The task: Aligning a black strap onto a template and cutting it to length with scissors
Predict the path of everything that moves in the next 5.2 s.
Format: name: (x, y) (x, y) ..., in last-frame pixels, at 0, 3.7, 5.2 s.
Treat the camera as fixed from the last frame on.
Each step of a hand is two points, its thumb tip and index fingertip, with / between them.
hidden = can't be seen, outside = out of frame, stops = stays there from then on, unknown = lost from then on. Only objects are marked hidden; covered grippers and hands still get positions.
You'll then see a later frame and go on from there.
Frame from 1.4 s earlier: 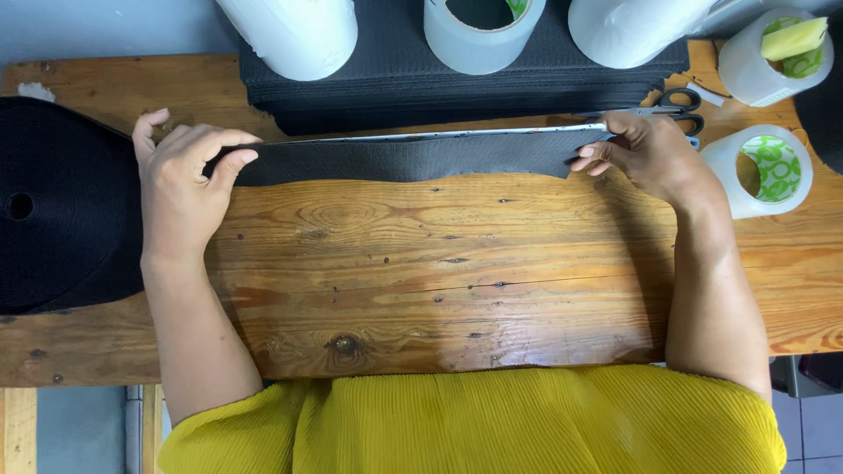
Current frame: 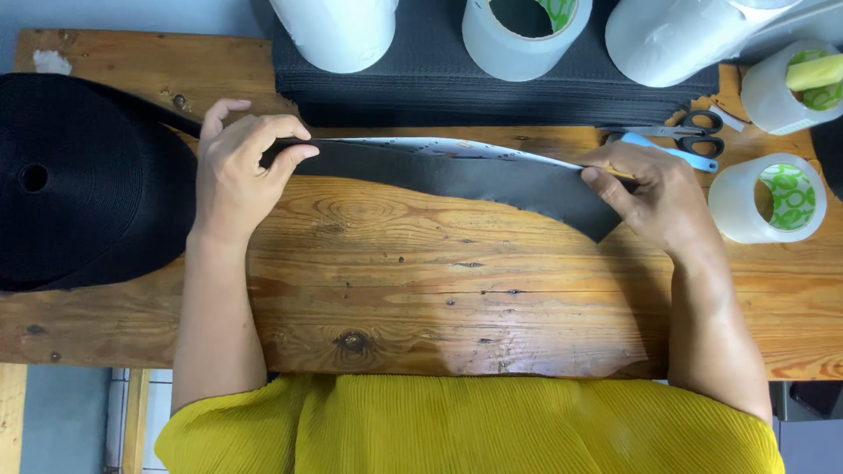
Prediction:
black template with logo cutout and white backing: (448, 147) (683, 346) (485, 278)
left hand: (316, 138)/(300, 139) (315, 154)/(347, 135) (341, 168)/(357, 142)
right hand: (589, 170)/(581, 168) (801, 408)/(762, 391) (518, 282)/(508, 255)

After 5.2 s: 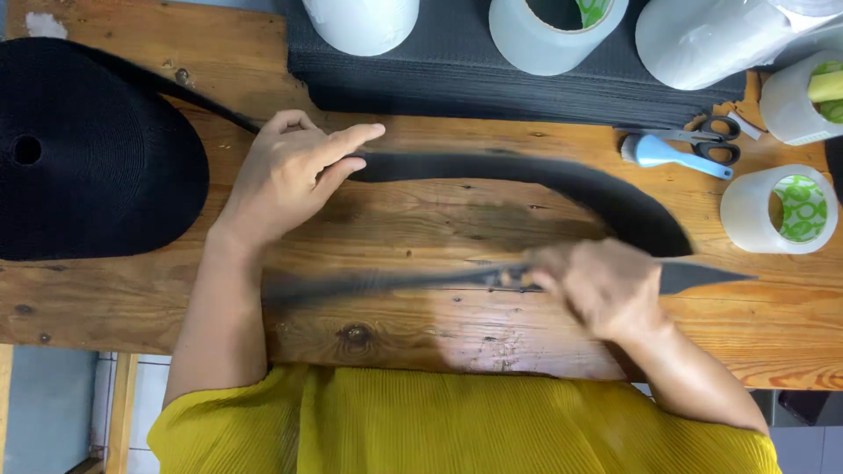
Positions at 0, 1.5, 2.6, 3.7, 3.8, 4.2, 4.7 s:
roll of black strap: (86, 155) (50, 150) (54, 148) (62, 161) (58, 161) (63, 167) (86, 167)
black template with logo cutout and white backing: (501, 276) (483, 141) (461, 137) (453, 136) (451, 132) (457, 137) (460, 152)
left hand: (359, 156)/(377, 129) (312, 121)/(304, 99) (300, 115)/(284, 102) (284, 115)/(222, 104) (280, 111)/(240, 93) (274, 109)/(250, 97) (268, 120)/(251, 112)
right hand: (535, 282)/(525, 254) (564, 139)/(562, 125) (631, 145)/(645, 128) (659, 150)/(632, 132) (656, 148)/(639, 127) (659, 155)/(649, 136) (657, 151)/(660, 143)

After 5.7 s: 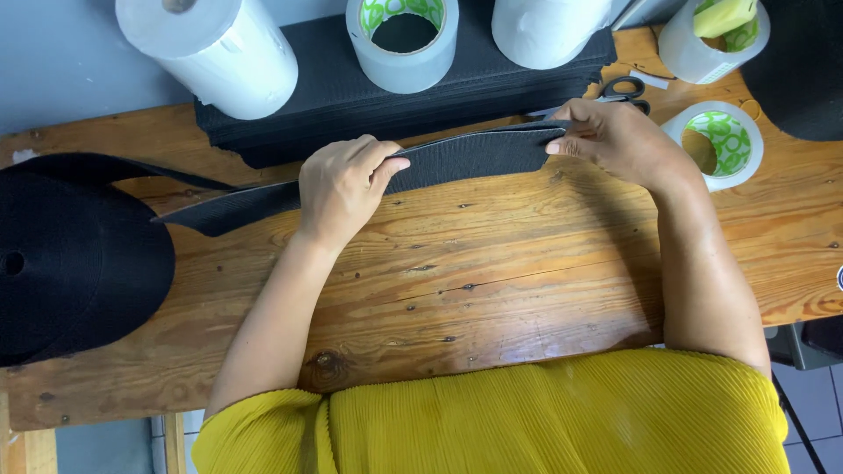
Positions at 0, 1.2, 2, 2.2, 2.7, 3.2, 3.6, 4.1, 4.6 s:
left hand: (407, 159)/(396, 155) (418, 170)/(399, 159) (415, 167)/(389, 175) (416, 166)/(388, 175) (417, 170)/(389, 176) (416, 168)/(391, 174) (414, 166)/(389, 173) (412, 164)/(390, 171) (420, 167)/(396, 173)
right hand: (553, 149)/(546, 137) (556, 143)/(558, 150) (561, 151)/(555, 160) (561, 148)/(555, 161) (561, 148)/(554, 158) (563, 141)/(549, 142) (561, 147)/(566, 163) stops

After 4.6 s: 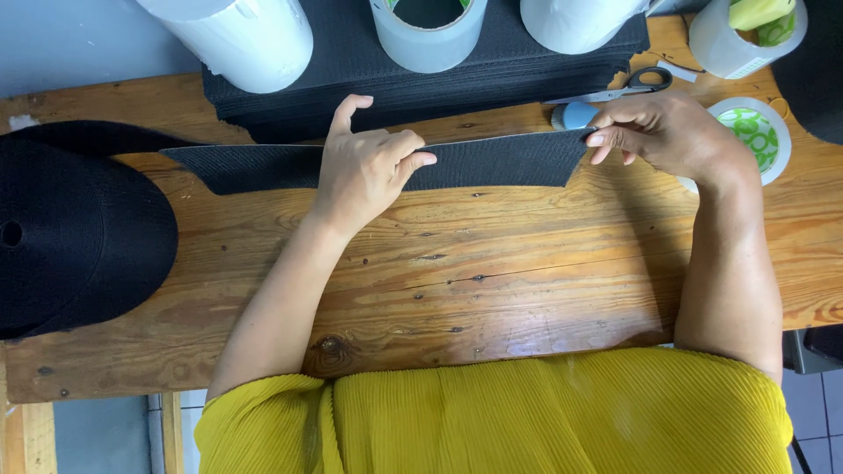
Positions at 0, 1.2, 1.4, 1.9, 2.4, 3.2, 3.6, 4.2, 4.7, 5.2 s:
right hand: (590, 138)/(592, 152) (597, 135)/(595, 145) (600, 143)/(594, 146) (594, 136)/(593, 146) (600, 136)/(592, 133) (601, 137)/(597, 151) stops

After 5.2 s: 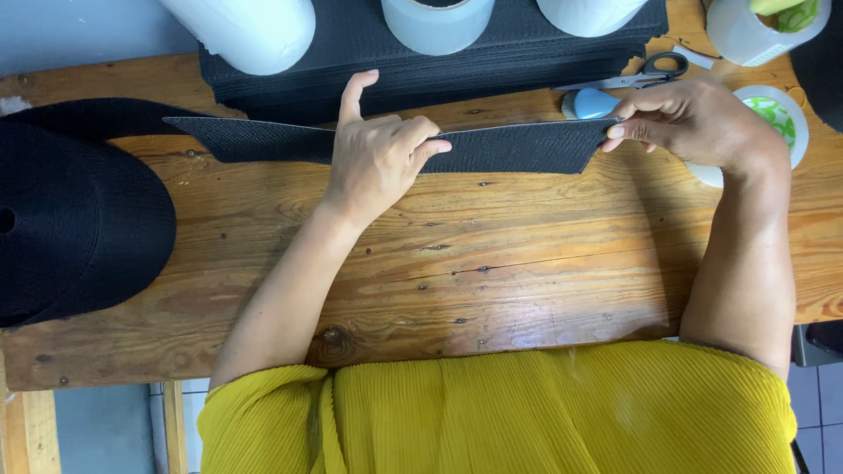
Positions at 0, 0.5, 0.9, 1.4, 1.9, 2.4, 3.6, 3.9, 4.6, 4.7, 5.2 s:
roll of black strap: (69, 221) (69, 221) (41, 224) (19, 229) (21, 227) (27, 225) (67, 221) (68, 220) (65, 221) (66, 219) (73, 217)
black template with logo cutout and white backing: (398, 150) (402, 152) (404, 160) (408, 170) (426, 157) (461, 159) (533, 172) (533, 177) (530, 180) (532, 183) (538, 168)
left hand: (453, 137)/(428, 141) (460, 144)/(435, 147) (464, 150)/(438, 155) (466, 160)/(444, 161) (449, 159)/(436, 150) (316, 146)/(306, 149) (350, 162)/(335, 167) (348, 175)/(326, 176) (345, 177)/(325, 180) (345, 178)/(329, 176) (347, 148)/(330, 141)
right hand: (614, 128)/(606, 142) (619, 126)/(612, 144) (630, 141)/(610, 101) (476, 162)/(479, 149) (511, 149)/(506, 143) (565, 136)/(571, 128) (657, 151)/(652, 148) (665, 153)/(652, 156) (660, 151)/(648, 150) (655, 156)/(647, 152) (655, 143)/(659, 128)

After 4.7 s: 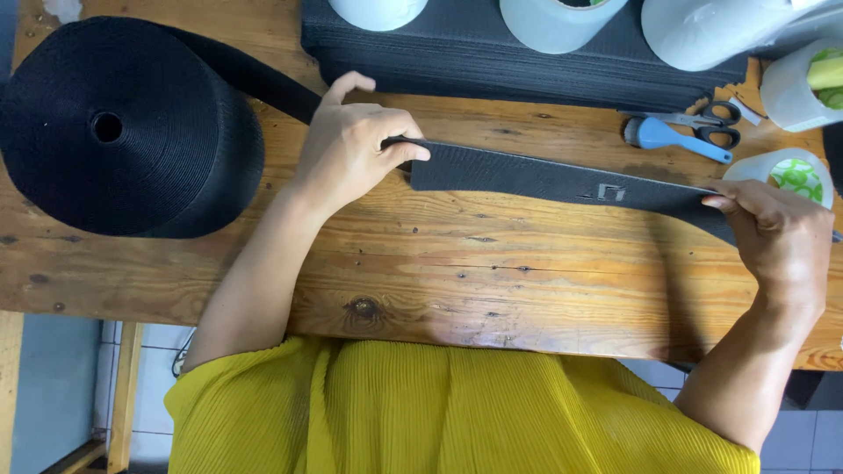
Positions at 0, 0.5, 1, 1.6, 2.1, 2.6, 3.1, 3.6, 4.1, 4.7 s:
roll of black strap: (129, 129) (132, 128) (124, 128) (82, 100) (121, 124) (127, 123) (137, 130) (143, 131) (147, 129) (137, 131)
black template with logo cutout and white backing: (607, 192) (607, 179) (551, 205) (501, 200) (605, 218) (608, 207) (639, 221) (637, 214) (610, 227) (608, 235)
left hand: (429, 150)/(414, 144) (430, 121)/(414, 110) (365, 180)/(347, 173) (310, 165)/(300, 159) (426, 189)/(406, 191) (453, 154)/(428, 157) (486, 165)/(475, 161) (480, 170)/(471, 163) (450, 179)/(440, 171) (439, 175)/(440, 177)
right hand: (714, 190)/(707, 185) (711, 179)/(716, 166) (658, 194)/(650, 184) (604, 187)/(598, 185) (708, 208)/(706, 200) (679, 189)/(681, 183) (707, 205)/(718, 203) (698, 193)/(720, 187) (672, 209)/(678, 200) (488, 185)/(485, 160)

